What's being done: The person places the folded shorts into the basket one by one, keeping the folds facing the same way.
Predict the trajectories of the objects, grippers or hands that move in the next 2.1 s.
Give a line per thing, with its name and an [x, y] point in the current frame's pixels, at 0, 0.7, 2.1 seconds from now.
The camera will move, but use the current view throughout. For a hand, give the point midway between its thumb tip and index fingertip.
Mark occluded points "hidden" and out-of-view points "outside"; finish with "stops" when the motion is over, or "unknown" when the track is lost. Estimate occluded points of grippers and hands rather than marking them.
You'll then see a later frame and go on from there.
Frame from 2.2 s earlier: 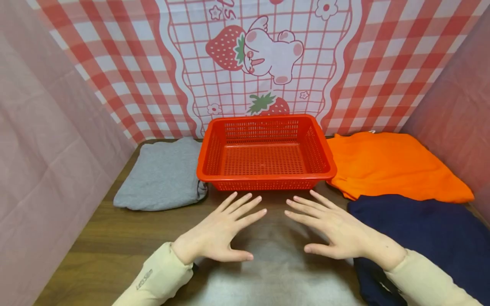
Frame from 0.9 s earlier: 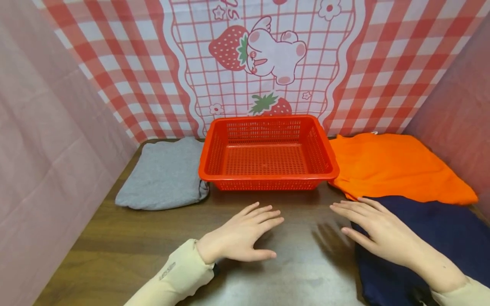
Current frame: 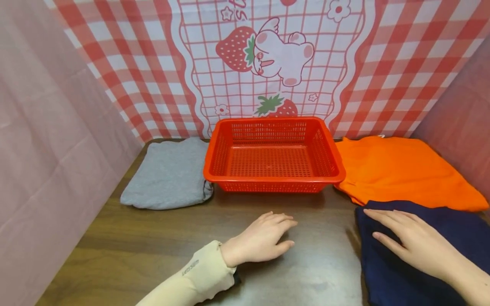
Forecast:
left hand: [300, 231] [318, 235] [348, 244]
right hand: [369, 224] [392, 220] [439, 214]

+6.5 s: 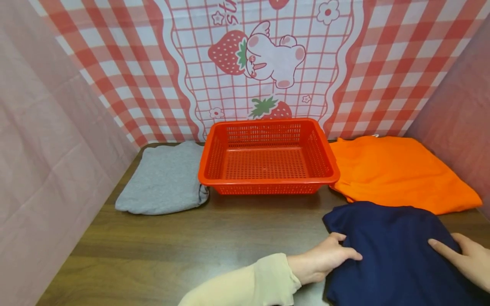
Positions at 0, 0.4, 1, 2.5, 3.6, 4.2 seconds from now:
navy blue folded shorts: [395, 253] [385, 252] [376, 251] [373, 249] [365, 235] [359, 225]
left hand: [358, 247] [349, 241] [342, 236] [340, 231] [336, 210] [329, 202]

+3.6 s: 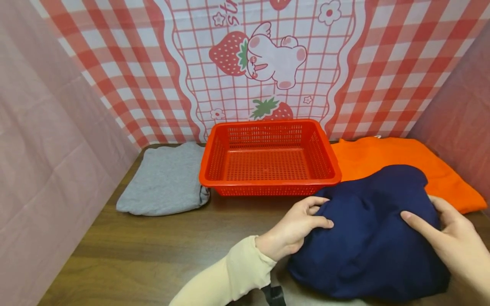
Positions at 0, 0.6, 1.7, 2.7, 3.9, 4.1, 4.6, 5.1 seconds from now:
navy blue folded shorts: [367, 237] [361, 227] [336, 204] [313, 191] [300, 180] [298, 176] [291, 167] [286, 158]
left hand: [338, 212] [330, 203] [304, 176] [285, 162] [269, 152] [262, 149] [252, 141] [247, 132]
right hand: [407, 206] [403, 196] [380, 180] [350, 161] [338, 148] [339, 145] [336, 136] [331, 128]

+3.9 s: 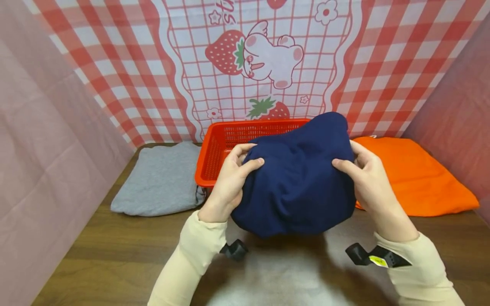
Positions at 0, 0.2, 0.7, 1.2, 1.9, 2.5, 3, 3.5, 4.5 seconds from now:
navy blue folded shorts: [296, 180] [294, 176] [288, 167] [283, 157] [276, 148] [270, 142] [266, 142] [265, 149] [265, 159]
left hand: [265, 152] [258, 148] [249, 141] [243, 132] [236, 122] [230, 119] [230, 121] [234, 131] [240, 146]
right hand: [334, 148] [335, 145] [332, 136] [328, 128] [317, 119] [310, 112] [305, 115] [303, 126] [299, 140]

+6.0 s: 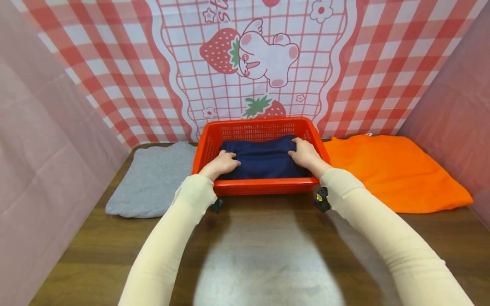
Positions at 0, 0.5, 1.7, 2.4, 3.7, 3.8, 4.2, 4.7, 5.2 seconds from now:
left hand: [243, 156] [252, 163] [245, 179] [239, 182] [256, 166] [256, 166] [259, 166] [282, 175] [305, 190]
right hand: [295, 144] [284, 155] [292, 170] [301, 176] [310, 163] [312, 163] [322, 158] [340, 152] [351, 152]

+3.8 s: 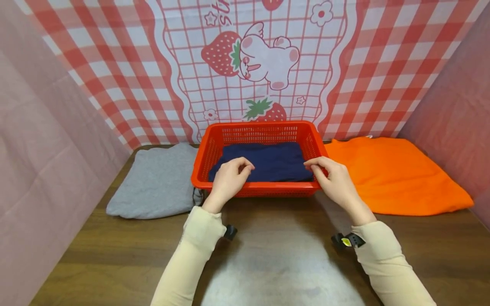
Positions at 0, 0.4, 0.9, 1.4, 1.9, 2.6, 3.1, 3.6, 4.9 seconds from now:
left hand: [257, 167] [259, 167] [282, 176] [305, 192] [327, 203] [353, 209] [362, 209] [360, 211] [349, 194]
right hand: [312, 164] [323, 160] [340, 154] [351, 154] [366, 156] [383, 158] [390, 159] [405, 157] [427, 175]

